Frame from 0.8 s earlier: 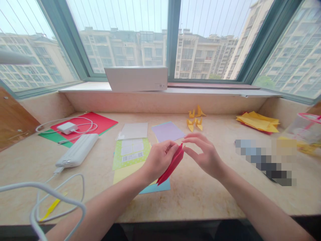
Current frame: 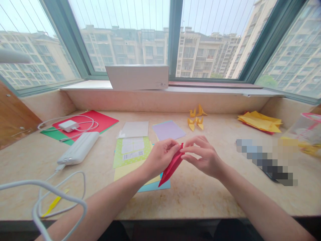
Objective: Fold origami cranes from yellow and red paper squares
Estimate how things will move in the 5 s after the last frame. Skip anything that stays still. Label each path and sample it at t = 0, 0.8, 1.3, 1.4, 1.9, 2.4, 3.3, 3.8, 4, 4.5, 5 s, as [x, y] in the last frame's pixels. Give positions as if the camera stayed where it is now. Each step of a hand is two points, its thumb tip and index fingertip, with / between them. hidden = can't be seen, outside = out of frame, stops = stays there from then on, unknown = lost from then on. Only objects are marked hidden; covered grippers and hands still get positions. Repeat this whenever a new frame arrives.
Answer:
red folded origami paper: [172, 166] [179, 167] [176, 168] [176, 168] [176, 172] [177, 159] [177, 155] [182, 147] [180, 142] [181, 143] [180, 146]
left hand: [182, 145]/[182, 153] [182, 146]/[182, 147] [181, 150]/[183, 151] [182, 150]/[182, 152] [184, 150]/[183, 153] [182, 148]/[182, 153] [181, 148]/[183, 151] [180, 144]/[174, 144] [179, 149]/[174, 146] [175, 143]/[180, 144] [180, 148]/[182, 144]
right hand: [183, 156]/[181, 154] [182, 148]/[180, 144] [183, 146]/[181, 147] [183, 146]/[181, 148] [183, 145]/[183, 149] [188, 141]/[186, 138] [187, 150]/[183, 147] [192, 142]/[190, 142] [196, 139]/[194, 138] [193, 144]/[191, 142] [194, 144]/[191, 142]

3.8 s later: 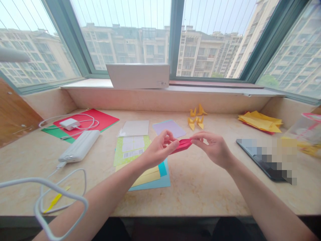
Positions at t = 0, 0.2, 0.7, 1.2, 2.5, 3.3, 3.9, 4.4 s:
red folded origami paper: [182, 145] [180, 141] [181, 142] [180, 144] [181, 141] [178, 132] [178, 138] [181, 140]
left hand: [180, 142]/[174, 143] [179, 148]/[174, 145] [175, 142]/[180, 142] [179, 146]/[182, 142] [181, 140]/[178, 145] [178, 139]/[180, 143] [180, 142]/[178, 141] [182, 143]/[180, 144]
right hand: [192, 141]/[189, 141] [196, 138]/[194, 137] [193, 143]/[191, 141] [193, 143]/[190, 141] [184, 141]/[188, 141] [184, 142]/[179, 134] [184, 143]/[181, 140] [184, 143]/[180, 142]

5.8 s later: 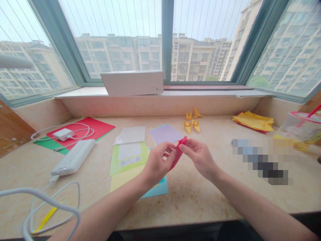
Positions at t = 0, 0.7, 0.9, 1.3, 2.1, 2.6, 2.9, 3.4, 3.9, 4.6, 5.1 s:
red folded origami paper: [178, 153] [181, 146] [181, 148] [177, 152] [178, 154] [179, 155] [178, 157] [176, 161] [179, 157] [180, 159] [180, 161]
left hand: [178, 151]/[178, 150] [173, 155]/[183, 151] [171, 154]/[181, 152] [178, 154]/[179, 152] [177, 154]/[181, 153] [177, 154]/[181, 154] [179, 155]/[179, 159] [178, 155]/[178, 162] [178, 160]/[175, 161] [178, 162]/[174, 162] [180, 163]/[175, 164]
right hand: [180, 146]/[178, 144] [189, 149]/[186, 147] [188, 149]/[186, 150] [183, 151]/[182, 142] [186, 151]/[184, 150] [187, 151]/[186, 153] [187, 153]/[185, 155] [185, 156]/[183, 159] [185, 156]/[183, 159] [186, 158]/[184, 162] [186, 160]/[186, 163]

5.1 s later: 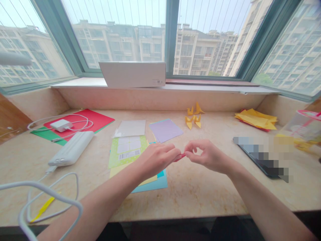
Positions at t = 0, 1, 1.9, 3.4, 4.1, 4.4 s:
red folded origami paper: [181, 156] [176, 156] [177, 154] [179, 153] [173, 145] [176, 149]
left hand: [180, 158]/[175, 159] [177, 151]/[177, 158] [177, 152]/[175, 156] [184, 149]/[184, 152] [178, 140]/[175, 139] [180, 143]/[181, 146]
right hand: [187, 155]/[186, 158] [186, 152]/[184, 154] [182, 149]/[183, 154] [185, 137]/[182, 140] [180, 153]/[174, 147] [181, 153]/[178, 151]

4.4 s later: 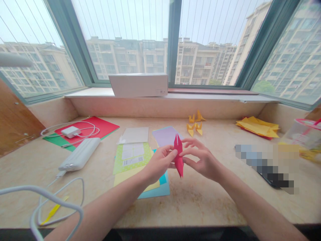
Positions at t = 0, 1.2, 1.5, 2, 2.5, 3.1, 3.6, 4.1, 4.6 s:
red folded origami paper: [179, 155] [181, 155] [182, 154] [182, 158] [181, 161] [182, 158] [173, 146] [174, 155] [178, 147]
left hand: [182, 150]/[183, 153] [186, 154]/[183, 159] [186, 155]/[182, 158] [182, 150]/[178, 156] [179, 147]/[175, 156] [182, 150]/[178, 161] [183, 150]/[184, 153] [174, 146]/[172, 154] [183, 149]/[182, 151]
right hand: [184, 159]/[180, 158] [181, 151]/[181, 153] [182, 151]/[185, 154] [180, 153]/[177, 152] [179, 155]/[175, 156] [179, 153]/[177, 158] [181, 153]/[177, 148] [189, 154]/[177, 149] [179, 156]/[178, 159]

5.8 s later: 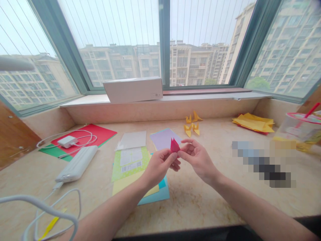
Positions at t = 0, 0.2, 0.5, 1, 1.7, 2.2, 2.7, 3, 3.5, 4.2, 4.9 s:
red folded origami paper: [175, 147] [175, 147] [177, 148] [175, 146] [176, 144] [176, 144] [176, 145] [177, 147] [178, 153] [175, 153] [176, 147]
left hand: [179, 152]/[179, 159] [181, 154]/[179, 160] [182, 155]/[180, 162] [177, 148]/[176, 152] [180, 155]/[177, 151] [178, 151]/[179, 151] [176, 151]/[171, 143] [178, 155]/[179, 150] [172, 155]/[177, 149] [177, 151]/[178, 155] [179, 154]/[174, 145]
right hand: [179, 152]/[181, 143] [178, 152]/[175, 149] [179, 152]/[177, 152] [180, 150]/[175, 146] [178, 151]/[176, 148] [180, 151]/[177, 146] [181, 152]/[180, 144] [183, 151]/[182, 143] [183, 154]/[178, 152] [177, 154]/[176, 157] [180, 151]/[179, 145]

